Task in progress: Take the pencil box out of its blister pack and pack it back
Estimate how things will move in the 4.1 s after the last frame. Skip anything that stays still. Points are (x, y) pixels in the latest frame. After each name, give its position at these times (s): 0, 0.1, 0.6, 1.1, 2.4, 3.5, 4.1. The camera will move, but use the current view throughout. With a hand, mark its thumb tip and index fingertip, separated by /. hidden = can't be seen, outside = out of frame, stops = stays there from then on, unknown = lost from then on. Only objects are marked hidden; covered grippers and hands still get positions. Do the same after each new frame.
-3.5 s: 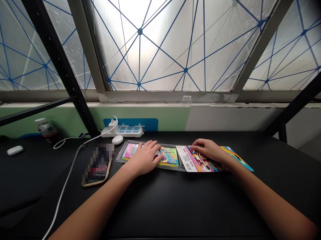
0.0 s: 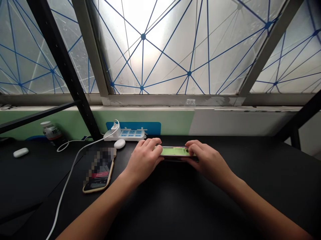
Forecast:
colorful cartoon pencil box: (173, 151) (170, 155) (165, 162) (164, 161) (169, 158) hidden hidden
printed cardboard backing card: (173, 157) (169, 161) (166, 171) (164, 169) (168, 152) (168, 159) (169, 160)
clear plastic blister tray: (173, 151) (170, 154) (165, 162) (164, 161) (169, 158) hidden (165, 163)
left hand: (161, 156)/(160, 153) (163, 160)/(162, 156) (164, 170)/(161, 149) (165, 174)/(163, 151) (165, 162)/(163, 152) (172, 176)/(163, 149) (171, 175)/(163, 149)
right hand: (185, 156)/(191, 157) (184, 159)/(186, 162) (183, 175)/(169, 162) (175, 178)/(169, 159) (181, 162)/(181, 156) (172, 186)/(164, 161) (181, 190)/(171, 163)

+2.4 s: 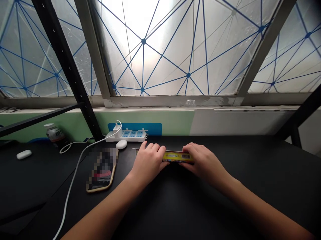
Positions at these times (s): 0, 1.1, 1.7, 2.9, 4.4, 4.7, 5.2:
colorful cartoon pencil box: (171, 157) hidden hidden (166, 160) (164, 154) stops
printed cardboard backing card: (170, 151) (169, 158) (170, 159) (216, 165) (170, 184) (169, 183) (167, 184)
clear plastic blister tray: (171, 157) hidden (166, 161) (167, 162) (166, 154) stops
left hand: (167, 161)/(164, 151) (174, 174)/(164, 149) (173, 173)/(164, 149) (168, 160)/(163, 148) (161, 154)/(161, 148) stops
right hand: (182, 160)/(183, 154) (174, 184)/(166, 160) (183, 188)/(173, 162) (191, 175)/(181, 160) (144, 201)/(136, 190) (144, 196)/(142, 193) (172, 145)/(174, 148)

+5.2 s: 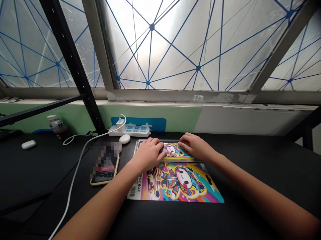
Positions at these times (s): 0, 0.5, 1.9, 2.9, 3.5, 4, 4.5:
colorful cartoon pencil box: (169, 151) (169, 151) (174, 180) (179, 189) (179, 185) (177, 184) (172, 177)
left hand: (166, 152)/(164, 147) (166, 151)/(164, 145) (156, 188)/(160, 173) (147, 203)/(139, 163) (149, 197)/(143, 172) (147, 190)/(142, 174) (143, 189)/(140, 165)
right hand: (178, 142)/(180, 145) (178, 155)/(178, 145) (208, 192)/(197, 186) (207, 166)/(206, 175) (220, 205)/(207, 172) (207, 179)/(203, 181) (200, 168)/(205, 172)

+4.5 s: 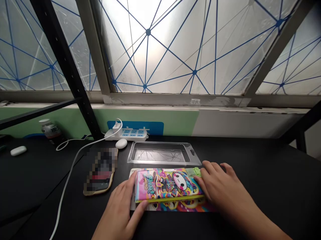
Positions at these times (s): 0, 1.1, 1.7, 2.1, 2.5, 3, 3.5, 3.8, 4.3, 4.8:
colorful cartoon pencil box: (170, 185) (170, 192) (170, 194) (170, 188) (168, 164) (163, 152) (164, 154) (158, 153) (152, 157) (153, 157)
printed cardboard backing card: (172, 193) (172, 193) (172, 193) (172, 193) (172, 193) (172, 193) (173, 190) (169, 191) (180, 208) (209, 169)
clear plastic blister tray: (163, 153) (163, 153) (163, 153) (163, 153) (163, 153) (163, 153) (166, 155) (160, 153) (154, 158) (154, 159)
left hand: (140, 199)/(137, 173) (127, 193)/(138, 178) (133, 197)/(132, 173) (135, 199)/(128, 170) (147, 176)/(132, 147) (146, 158)/(142, 147) (167, 154)/(161, 144) (163, 153)/(158, 143) (158, 160)/(154, 148) (158, 161)/(155, 149)
right hand: (199, 175)/(203, 179) (172, 180)/(169, 179) (209, 220)/(201, 176) (207, 201)/(201, 175) (203, 180)/(199, 160) (186, 159)/(183, 149) (171, 190)/(169, 182) (171, 186)/(172, 177) (182, 179)/(189, 180) (200, 150)/(201, 153)

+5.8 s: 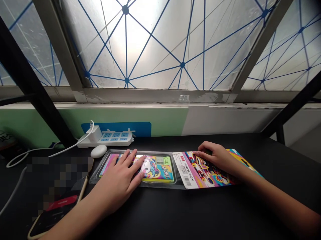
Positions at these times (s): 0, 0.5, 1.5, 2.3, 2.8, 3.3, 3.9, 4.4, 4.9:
colorful cartoon pencil box: (138, 168) (138, 169) (160, 179) (156, 179) (152, 176) stops
printed cardboard backing card: (215, 169) (224, 169) (210, 180) (200, 176) (222, 178) (223, 177) (216, 175) (226, 180) (224, 177)
clear plastic blister tray: (140, 169) (141, 174) (158, 192) (149, 191) (157, 182) (155, 181) (157, 180) (160, 179) (163, 179)
left hand: (142, 173)/(145, 157) (143, 174)/(145, 158) (129, 153)/(136, 149) (149, 180)/(149, 163) (136, 175)/(141, 161) (131, 175)/(136, 161) (136, 170)/(139, 160) stops
right hand: (194, 152)/(199, 154) (199, 152)/(204, 153) (193, 170)/(191, 160) (175, 168)/(176, 159) (202, 166)/(213, 168) (207, 165)/(207, 163) (198, 161)/(198, 162) (196, 163)/(201, 166) (192, 161)/(196, 164)

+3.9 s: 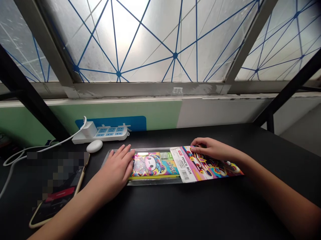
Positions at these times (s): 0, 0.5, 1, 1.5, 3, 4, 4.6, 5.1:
printed cardboard backing card: (207, 163) (215, 166) (213, 164) (210, 166) (162, 170) (148, 166) (145, 170) (149, 154)
clear plastic blister tray: (147, 167) (148, 167) (149, 168) (150, 169) hidden (147, 164) (143, 163) (149, 160)
left hand: (131, 161)/(134, 152) (131, 161)/(134, 152) (133, 161)/(136, 152) (134, 162)/(136, 153) (140, 163)/(141, 149) (141, 177)/(140, 171) (140, 175)/(140, 148) (146, 174)/(144, 145)
right hand: (190, 151)/(191, 152) (188, 153)/(193, 156) (184, 151)/(189, 154) (183, 149)/(188, 153) (138, 164)/(138, 158) (162, 172)/(159, 174) (160, 172)/(159, 165) (166, 163)/(165, 140)

